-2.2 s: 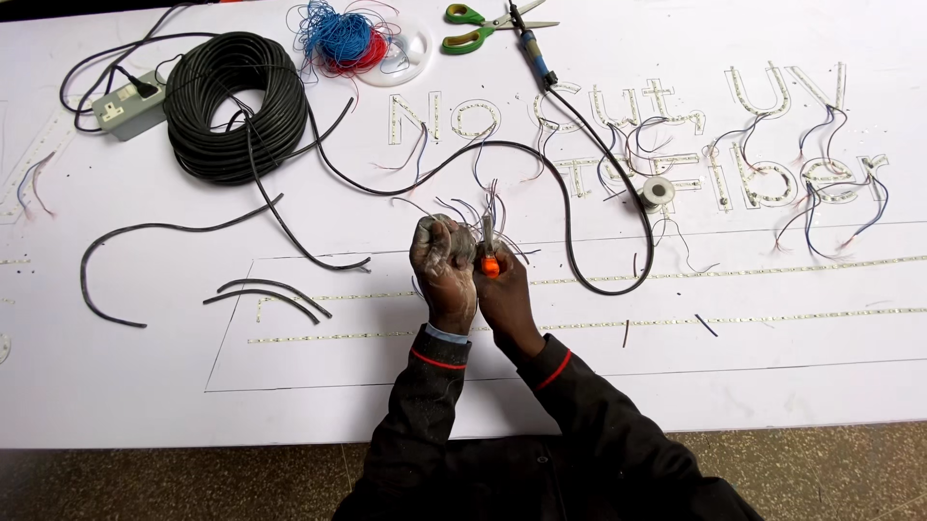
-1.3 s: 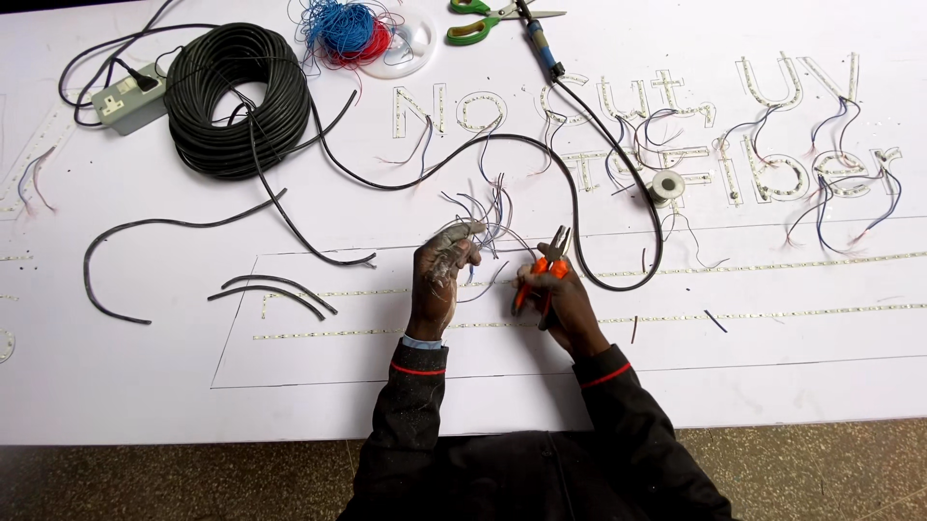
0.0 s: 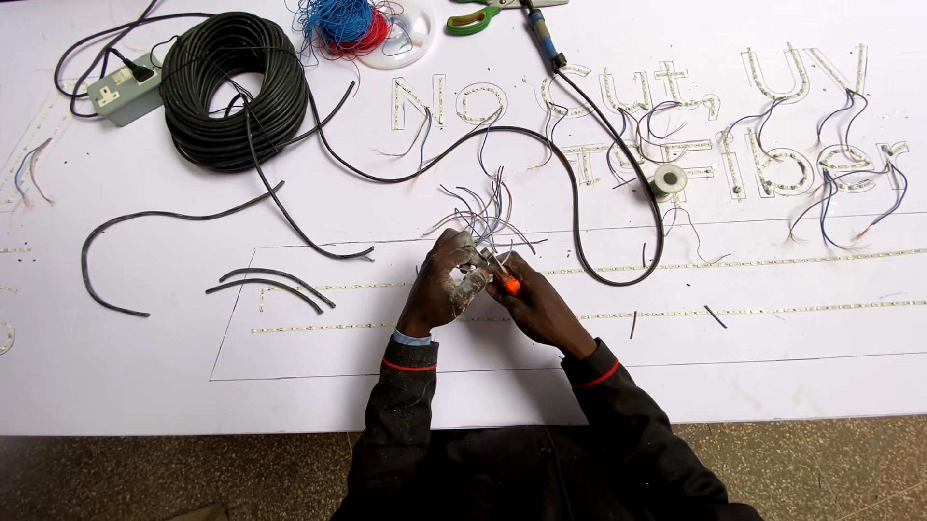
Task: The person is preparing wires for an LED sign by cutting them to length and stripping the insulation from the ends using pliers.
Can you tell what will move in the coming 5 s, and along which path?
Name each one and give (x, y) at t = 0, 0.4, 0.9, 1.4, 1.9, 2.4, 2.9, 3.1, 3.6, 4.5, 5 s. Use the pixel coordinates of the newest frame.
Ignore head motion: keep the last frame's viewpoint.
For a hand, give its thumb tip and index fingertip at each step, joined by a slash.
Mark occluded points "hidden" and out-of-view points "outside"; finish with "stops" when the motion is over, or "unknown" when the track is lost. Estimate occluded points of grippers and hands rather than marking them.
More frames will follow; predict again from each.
orange-handled pliers: (505, 278) (517, 270) (514, 263) (563, 249) (618, 246) (601, 260) (565, 270) (549, 263) (519, 243) (516, 253) (502, 254)
short thin dark red wire: (484, 256) (459, 219) (471, 216) (504, 197) (587, 179) (568, 174) stops
short thin blue wire: hidden hidden hidden hidden hidden hidden (480, 219) (471, 233) (484, 255) (477, 257) (458, 257)
left hand: (492, 268)/(481, 271) (481, 253)/(460, 258) (473, 219)/(490, 228) (500, 194)/(509, 204) (583, 178)/(582, 179) (544, 248)/(540, 240) (468, 202)/(471, 205) (468, 214)/(469, 214) (503, 249)/(505, 242) (491, 254)/(474, 260) (470, 238)/(479, 237)
right hand: (487, 291)/(499, 271) (490, 281)/(496, 269) (491, 278)/(493, 263) (535, 259)/(543, 245) (602, 226)/(600, 220) (579, 281)/(584, 234) (538, 290)/(540, 251) (527, 279)/(523, 244) (511, 237)/(506, 213) (497, 243)/(507, 243) (455, 263)/(465, 255)

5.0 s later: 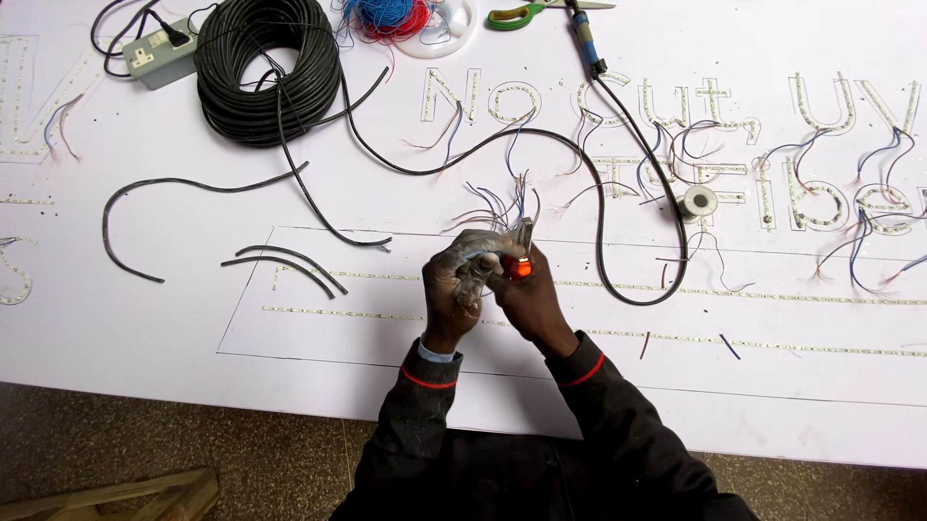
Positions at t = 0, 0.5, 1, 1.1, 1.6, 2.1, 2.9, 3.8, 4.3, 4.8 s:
orange-handled pliers: (521, 260) (520, 277) (548, 268) (561, 267) (537, 266) (534, 251) (533, 261) (523, 266) (527, 258) (675, 268)
short thin blue wire: (478, 260) (398, 211) (433, 205) (446, 217) (488, 259) (502, 254) (498, 283) (457, 248) (455, 201) (573, 244)
left hand: (493, 243)/(502, 242) (416, 226)/(431, 242) (429, 227)/(446, 241) (440, 237)/(455, 245) (481, 252)/(491, 245) (503, 253)/(507, 274) (529, 255)/(524, 243) (496, 245)/(500, 256) (473, 221)/(491, 227) (589, 228)/(579, 226)
right hand: (473, 264)/(484, 257) (484, 277)/(497, 268) (522, 285)/(535, 249) (534, 277)/(549, 251) (522, 279)/(529, 261) (520, 273)/(530, 241) (518, 267)/(518, 255) (488, 281)/(500, 272) (505, 276)/(510, 252) (650, 249)/(662, 237)

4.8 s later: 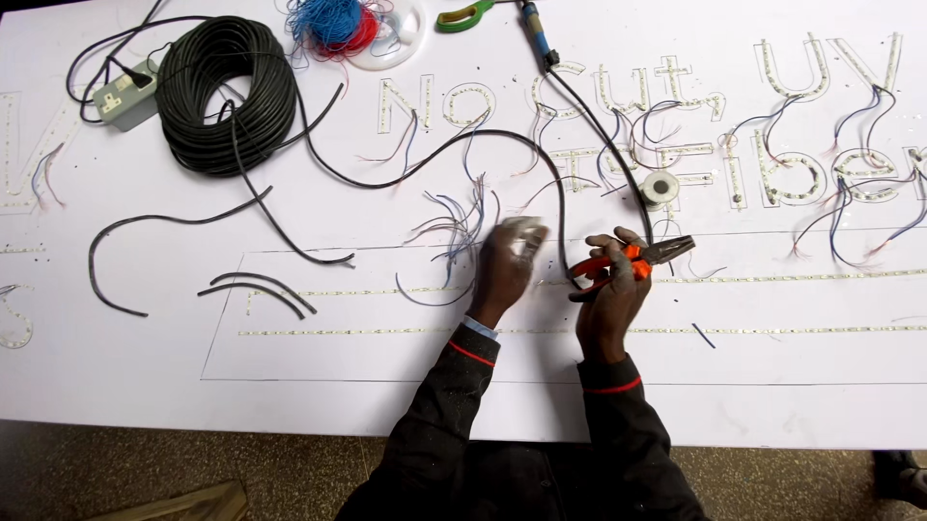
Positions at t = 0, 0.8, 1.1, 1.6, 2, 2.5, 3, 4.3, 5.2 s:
orange-handled pliers: (630, 262) (572, 264) (512, 273) (506, 271) (496, 270) (491, 279) (491, 283) (481, 295) (534, 274)
short thin blue wire: (536, 243) (565, 250) (576, 253) stops
short thin dark red wire: hidden (447, 229) (459, 244) (469, 270) (470, 317) (461, 320) (451, 313) (446, 278) (461, 277)
left hand: (545, 227)/(537, 225) (447, 213)/(448, 210) (455, 234)/(456, 231) (465, 256)/(473, 252) (480, 273)/(485, 266) (469, 281)/(472, 276) (473, 293)/(469, 286) (426, 249)/(443, 260) (458, 259)/(465, 269)
right hand: (601, 245)/(616, 231) (541, 278)/(557, 239) (480, 287)/(490, 251) (474, 284)/(481, 256) (479, 267)/(485, 242) (470, 275)/(482, 247) (469, 277)/(481, 278) (450, 306)/(459, 298) (506, 271)/(520, 255)

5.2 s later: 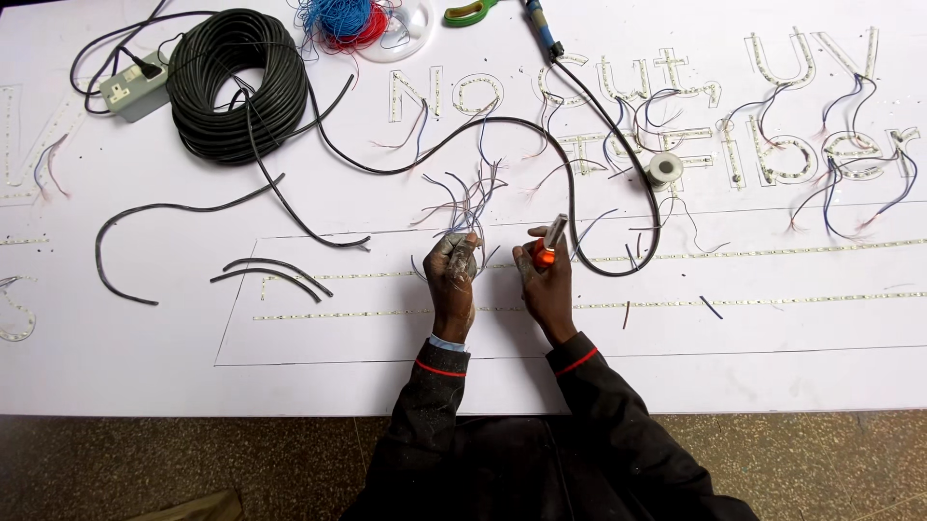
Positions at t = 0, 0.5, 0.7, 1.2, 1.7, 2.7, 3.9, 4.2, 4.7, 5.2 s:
orange-handled pliers: (546, 252) (512, 236) (515, 234) (511, 236) (504, 236) (490, 235) (527, 256) (628, 235) (645, 229) (550, 262)
short thin dark red wire: (477, 255) (488, 249) (491, 249) (486, 255) (479, 258) (467, 222) (428, 193) (561, 245) stops
short thin blue wire: hidden hidden hidden hidden hidden (466, 277) (466, 277) (466, 277) (457, 262) (449, 247)
left hand: (474, 237)/(480, 247) (489, 242)/(486, 258) (491, 242)/(487, 259) (481, 238)/(479, 249) (472, 241)/(469, 251) (465, 216)/(470, 211) (421, 199)/(439, 198) (550, 206)/(559, 210) (498, 254)/(495, 245) (471, 252)/(469, 254)
right hand: (519, 250)/(532, 234) (509, 260)/(503, 232) (504, 253)/(502, 225) (494, 242)/(501, 232) (490, 248)/(496, 231) (468, 261)/(472, 248) (502, 252)/(511, 248) (598, 222)/(605, 216) (613, 245)/(628, 199) (527, 277)/(529, 243)

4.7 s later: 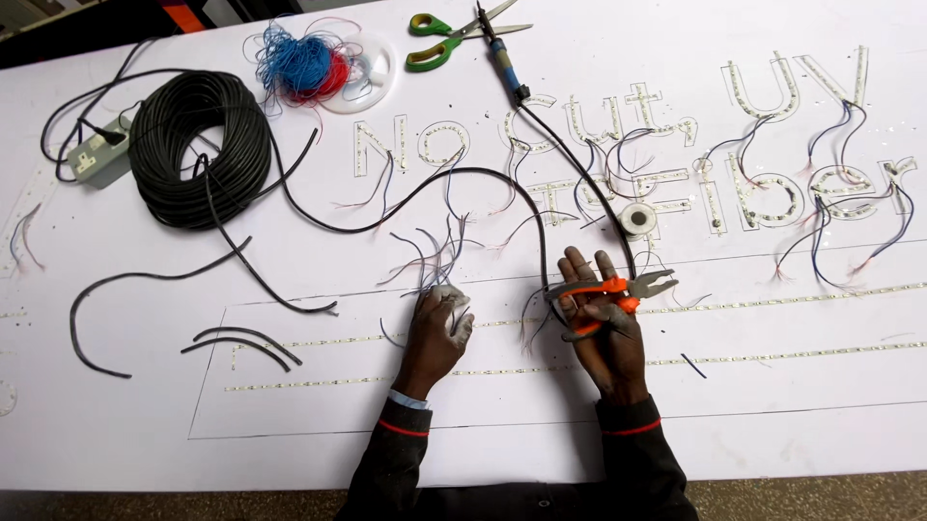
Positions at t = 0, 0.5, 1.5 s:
orange-handled pliers: (617, 294) (522, 325) (457, 334)
short thin blue wire: (422, 336) (405, 334) (371, 400)
left hand: (472, 312)/(469, 302) (439, 321)/(438, 320) (424, 360)/(429, 362)
right hand: (584, 311)/(598, 260) (498, 342)/(500, 305) (454, 323)/(443, 316)

